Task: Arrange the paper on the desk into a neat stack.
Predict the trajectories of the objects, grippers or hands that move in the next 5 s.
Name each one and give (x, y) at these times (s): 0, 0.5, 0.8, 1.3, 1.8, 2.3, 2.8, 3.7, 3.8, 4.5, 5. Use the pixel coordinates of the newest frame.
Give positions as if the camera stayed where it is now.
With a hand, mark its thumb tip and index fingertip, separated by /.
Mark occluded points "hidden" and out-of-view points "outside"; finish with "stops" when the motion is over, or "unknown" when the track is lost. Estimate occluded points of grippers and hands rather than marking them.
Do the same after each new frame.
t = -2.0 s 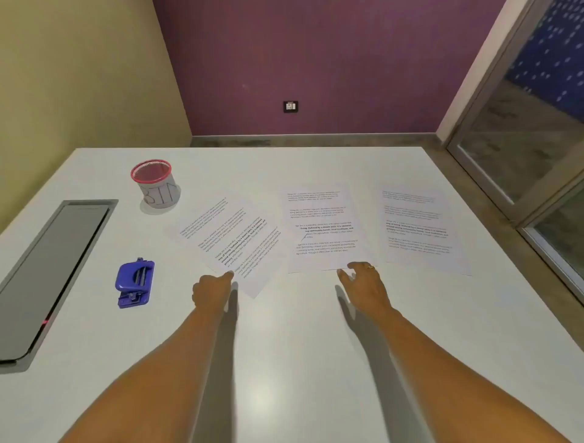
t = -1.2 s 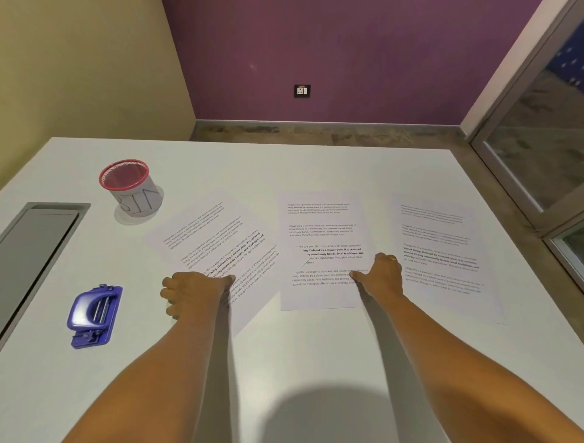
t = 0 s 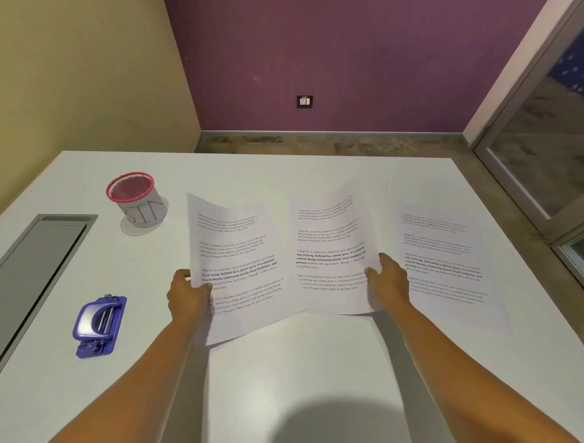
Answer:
printed white paper sheet: (241, 267) (262, 253) (284, 257) (308, 275) (314, 275) (319, 279) (311, 282) (235, 287) (221, 281) hidden hidden
printed white paper sheet: (331, 250) (349, 245) (366, 256) hidden hidden hidden hidden hidden hidden hidden hidden
printed white paper sheet: (444, 261) (444, 261) (444, 261) (444, 261) (444, 261) (442, 262) (444, 260) (306, 268) (303, 269) (306, 288) (306, 249)
left hand: (208, 285)/(196, 277) (223, 278)/(220, 261) (241, 277)/(241, 261) (265, 294)/(267, 275) (274, 295)/(276, 277) (283, 296)/(283, 279) (275, 301)/(275, 285) (247, 300)/(252, 285) (248, 302)/(250, 288) (229, 286)/(248, 286) (258, 307)/(257, 279)
right hand: (370, 268)/(377, 259) (379, 271)/(369, 264) (380, 280)/(365, 271) (391, 289)/(381, 285) (466, 307)/(480, 301) (454, 307)/(497, 315) (463, 305)/(474, 300) (353, 325)/(382, 287) (359, 318)/(386, 282) (356, 301)/(355, 287) (363, 300)/(367, 278)

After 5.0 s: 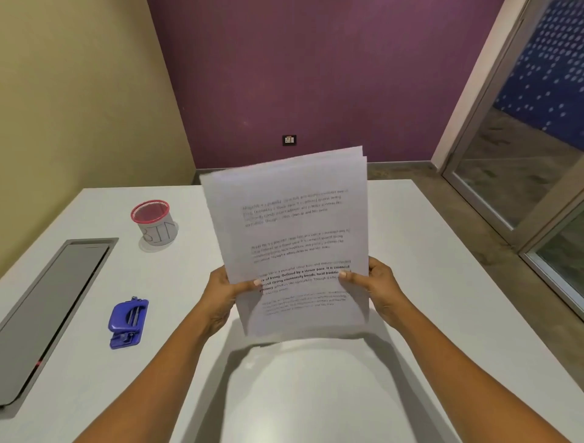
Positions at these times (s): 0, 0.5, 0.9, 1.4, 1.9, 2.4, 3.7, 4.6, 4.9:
printed white paper sheet: (295, 247) (307, 265) (308, 264) (308, 261) (308, 263) (307, 264) (296, 236) (306, 280) (307, 273)
left hand: (261, 285)/(259, 263) (276, 286)/(270, 266) (278, 279)/(272, 260) (280, 273)/(275, 256) (281, 271)/(276, 256) (280, 275)/(277, 262) (242, 255)/(237, 238) (250, 296)/(249, 281) (250, 287)/(250, 271)
right hand: (337, 275)/(339, 260) (332, 280)/(339, 265) (330, 276)/(338, 262) (329, 268)/(337, 257) (329, 268)/(337, 257) (327, 273)/(336, 262) (357, 268)/(356, 258) (358, 283)/(363, 272) (361, 278)/(365, 267)

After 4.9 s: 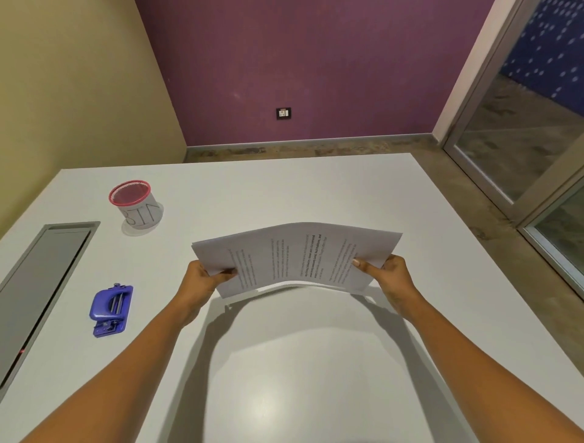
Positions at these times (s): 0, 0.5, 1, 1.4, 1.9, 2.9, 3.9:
printed white paper sheet: (296, 257) (297, 258) (299, 261) (301, 261) (298, 261) (315, 217) (300, 235)
left hand: (236, 272)/(235, 256) (238, 267)/(234, 252) (240, 269)/(239, 252) (245, 270)/(242, 254) (240, 259)/(241, 253) (246, 264)/(238, 244) (261, 245)/(262, 237)
right hand: (353, 260)/(357, 249) (354, 258)/(357, 247) (354, 260)/(359, 249) (354, 262)/(358, 251) (356, 264)/(379, 252) (345, 245)/(346, 234) (333, 247)/(335, 236)

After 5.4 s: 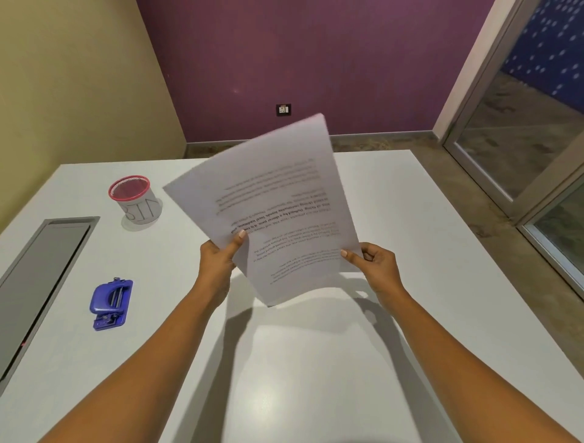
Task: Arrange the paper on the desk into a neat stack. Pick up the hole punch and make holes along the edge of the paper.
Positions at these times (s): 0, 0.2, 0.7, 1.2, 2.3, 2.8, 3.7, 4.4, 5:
printed white paper sheet: (276, 214) (252, 196) (260, 195) (288, 218) (290, 249) (290, 249) (278, 249) (288, 275) (288, 291)
left hand: (243, 229)/(244, 220) (226, 228)/(225, 223) (237, 233)/(240, 231) (207, 239)/(196, 223) (228, 263)/(227, 251) (231, 259)/(229, 247) (242, 274)/(237, 265) (233, 298)/(232, 289) (243, 315)/(241, 309)
right hand: (340, 251)/(345, 243) (343, 254)/(348, 250) (324, 247)/(326, 239) (352, 241)/(354, 237) (349, 249)/(351, 240) (349, 247)/(352, 239) (314, 278)/(310, 277) (328, 289)/(322, 280) (328, 284)/(330, 286)

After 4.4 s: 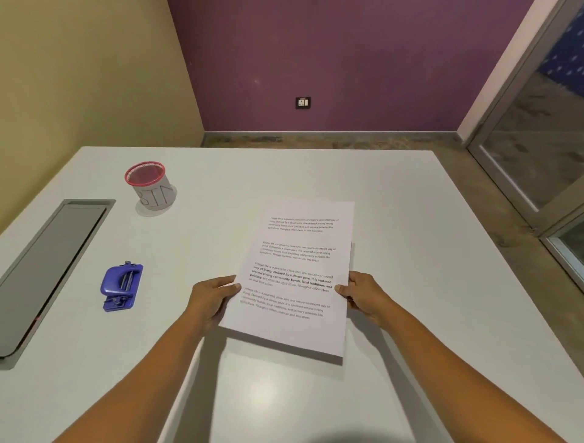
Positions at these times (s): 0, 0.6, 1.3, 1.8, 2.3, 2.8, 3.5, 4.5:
printed white paper sheet: (297, 271) (295, 287) (298, 284) (298, 284) (298, 284) (298, 283) (313, 278) (312, 276)
blue hole punch: (121, 286) (121, 286) (121, 286) (120, 286) (119, 289) (166, 288) (237, 273) (242, 268)
left hand: (239, 291)/(240, 282) (248, 308)/(247, 302) (117, 279)/(124, 280) (115, 279)/(108, 293) (126, 280)/(113, 290) (169, 282)/(170, 285) (228, 267)/(239, 272) (234, 264)/(246, 267)
right hand: (336, 289)/(331, 280) (336, 285)/(338, 287) (334, 284)/(334, 287) (321, 285)/(323, 289) (318, 286)/(323, 290) (324, 287)/(325, 280) (349, 285)/(347, 277) (351, 278)/(349, 270)

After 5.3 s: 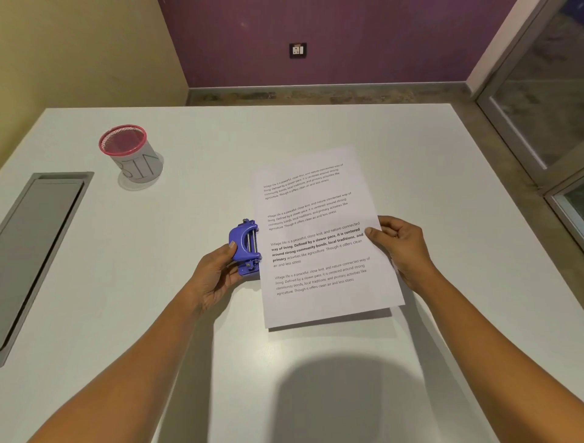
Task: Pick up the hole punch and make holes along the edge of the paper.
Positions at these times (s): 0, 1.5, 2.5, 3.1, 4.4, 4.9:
printed white paper sheet: (318, 234) (306, 255) stops
blue hole punch: (245, 248) (250, 254) (254, 248) (255, 247) (255, 247) (257, 255)
left hand: (236, 244)/(249, 244) (246, 246)/(253, 249) (248, 243)/(247, 245) (246, 231)/(239, 218) (247, 210)/(239, 199) (263, 211)/(254, 198)
right hand: (364, 231)/(364, 219) (347, 250)/(347, 241) (350, 261)/(351, 254) (351, 260)/(352, 253) (365, 245)/(357, 246) (339, 237)/(342, 225)

